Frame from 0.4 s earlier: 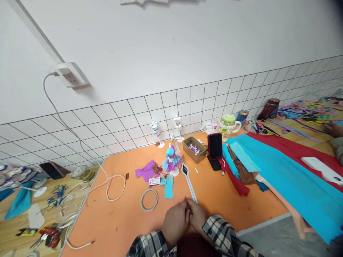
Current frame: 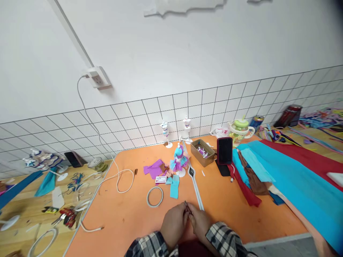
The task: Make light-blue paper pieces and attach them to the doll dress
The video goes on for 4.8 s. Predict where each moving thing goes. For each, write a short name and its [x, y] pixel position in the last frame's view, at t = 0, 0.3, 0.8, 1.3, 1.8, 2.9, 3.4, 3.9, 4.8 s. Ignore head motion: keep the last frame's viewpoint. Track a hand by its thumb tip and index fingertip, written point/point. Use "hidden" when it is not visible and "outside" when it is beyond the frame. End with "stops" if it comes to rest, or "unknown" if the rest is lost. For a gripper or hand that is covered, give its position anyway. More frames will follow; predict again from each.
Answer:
white tape roll: [155, 197] [155, 197] [156, 195] [164, 194] [165, 172] [161, 177] [162, 178] [153, 173] [164, 171]
small metal scissors: [188, 208] [187, 208] [186, 208] [181, 190] [183, 178] [179, 182] [179, 182] [177, 188] [176, 178]
left hand: [186, 212]/[188, 214] [190, 213]/[192, 214] [151, 205]/[157, 203] [161, 179]/[167, 182] [164, 171]/[173, 170] [170, 177]/[175, 177] [172, 179]/[176, 179] [158, 175]/[156, 175] [166, 173]/[166, 172]

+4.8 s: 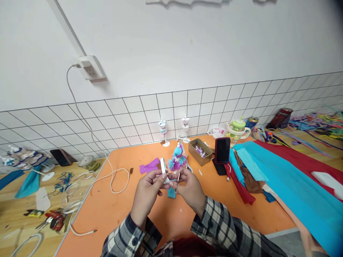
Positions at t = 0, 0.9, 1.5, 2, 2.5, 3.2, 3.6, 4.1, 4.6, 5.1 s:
white tape roll: [164, 172] [165, 171] [166, 175] [163, 177] [160, 175] [161, 179] [161, 180] [161, 166] [166, 166] [166, 168]
small metal scissors: [178, 179] [179, 181] [182, 181] [182, 182] [182, 190] [176, 205] [178, 204] [186, 177] [185, 173] [185, 174]
left hand: [168, 174]/[167, 173] [167, 176]/[169, 172] [171, 178]/[173, 176] [168, 180]/[169, 181] [167, 184]/[166, 175] [167, 183]/[165, 183] [170, 186]/[168, 184] [168, 173]/[167, 172] [175, 174]/[174, 173] [174, 175]/[173, 171]
right hand: [169, 182]/[175, 178] [172, 184]/[176, 182] [172, 186]/[180, 185] [172, 185]/[180, 185] [171, 195]/[172, 194] [170, 220]/[173, 216] [170, 218]/[168, 211] [176, 181]/[179, 180] [174, 178]/[183, 175] [173, 178]/[183, 176]

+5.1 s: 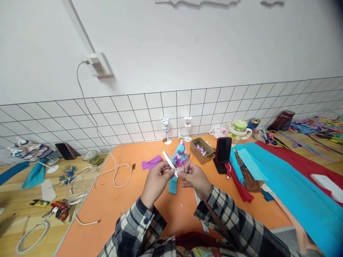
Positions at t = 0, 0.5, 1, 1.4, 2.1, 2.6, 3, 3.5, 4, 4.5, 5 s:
white tape roll: [169, 163] [172, 164] [164, 164] [167, 167] [167, 168] [167, 169] [168, 169] [169, 171] [171, 172] [168, 169] [171, 170]
small metal scissors: [188, 169] [190, 174] [182, 191] [181, 189] [182, 191] [181, 192] [182, 191] [182, 199] [186, 195] [195, 213] [188, 205]
left hand: [177, 170]/[177, 167] [181, 176]/[178, 166] [175, 171]/[171, 161] [178, 175]/[174, 163] [177, 178]/[174, 164] [178, 179]/[174, 165] [178, 179]/[174, 166] [179, 183]/[176, 171] [181, 186]/[177, 167] [178, 182]/[172, 160] [180, 186]/[175, 161]
right hand: [177, 173]/[185, 171] [179, 175]/[188, 174] [174, 195]/[176, 191] [174, 198]/[176, 192] [175, 200]/[176, 194] [175, 201]/[177, 193] [177, 200]/[177, 196] [174, 210]/[185, 202] [181, 212]/[188, 200] [189, 230]/[188, 226] [181, 221]/[184, 220]

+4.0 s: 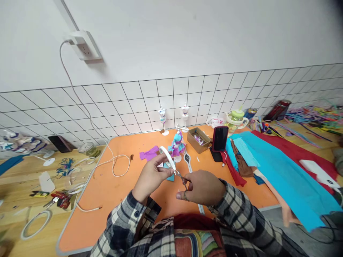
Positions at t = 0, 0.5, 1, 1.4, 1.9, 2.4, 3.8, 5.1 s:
white tape roll: [167, 159] [164, 157] [167, 158] [169, 159] [171, 160] [171, 160] [183, 166] [155, 151]
small metal scissors: [182, 181] [191, 195] [184, 189] [185, 190] [185, 190] [185, 190] [180, 187] [186, 178]
left hand: [177, 172]/[174, 155] [174, 168]/[168, 148] [177, 172]/[171, 149] [177, 175]/[173, 152] [179, 178]/[175, 151] [179, 178]/[175, 151] [175, 165]/[175, 157] [159, 153]/[160, 155]
right hand: [178, 196]/[184, 185] [185, 210]/[184, 207] [177, 204]/[181, 202] [178, 205]/[183, 207] [177, 205]/[181, 206] [177, 207]/[178, 199] [173, 203]/[180, 192] [179, 189]/[182, 184]

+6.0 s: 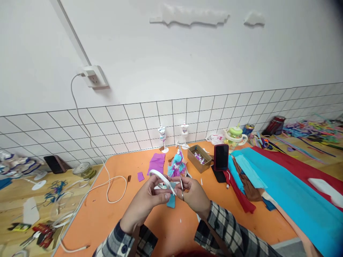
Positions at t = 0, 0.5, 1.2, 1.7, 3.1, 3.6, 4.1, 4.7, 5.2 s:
white tape roll: [161, 181] [161, 182] [164, 182] [161, 183] [168, 187] stops
small metal scissors: [182, 186] [184, 189] [181, 190] [192, 196] [193, 229] [192, 223] [191, 229] [185, 223] [185, 222]
left hand: [172, 197]/[169, 180] [172, 192]/[168, 180] [176, 197]/[170, 183] [172, 199]/[168, 179] [178, 213]/[176, 183] [181, 214]/[179, 182] [181, 214]/[179, 179] [182, 212]/[177, 176] [180, 212]/[175, 174]
right hand: [174, 192]/[170, 181] [177, 192]/[175, 184] [178, 194]/[174, 190] [183, 202]/[178, 201] [185, 250]/[187, 252] [188, 236]/[189, 256] [182, 249]/[184, 244] [173, 238]/[179, 237] [174, 243]/[176, 235]

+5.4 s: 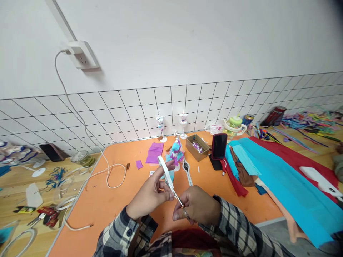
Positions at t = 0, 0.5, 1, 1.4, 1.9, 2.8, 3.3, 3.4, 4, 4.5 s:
white tape roll: [166, 172] [161, 168] [159, 170] [158, 171] [158, 169] [159, 171] [160, 169] [160, 169] [158, 170] [162, 170]
small metal scissors: [181, 204] [180, 208] [188, 181] [182, 178] [180, 181] [182, 182] [181, 183] [181, 183] [188, 183] [186, 207]
left hand: [178, 195]/[174, 160] [171, 175]/[173, 169] [164, 170]/[167, 166] [163, 171]/[166, 167] [166, 173]/[167, 171] [170, 181]/[166, 169] [171, 184]/[168, 168] [171, 185]/[168, 169] [172, 188]/[169, 169] [176, 195]/[175, 171]
right hand: [171, 219]/[175, 218] [169, 217]/[173, 219] [179, 184]/[180, 178] [171, 184]/[181, 180] [174, 188]/[178, 185] [172, 189]/[180, 184] [173, 189]/[181, 187] [175, 189]/[181, 187] [180, 189]/[181, 181] [177, 221]/[183, 235]

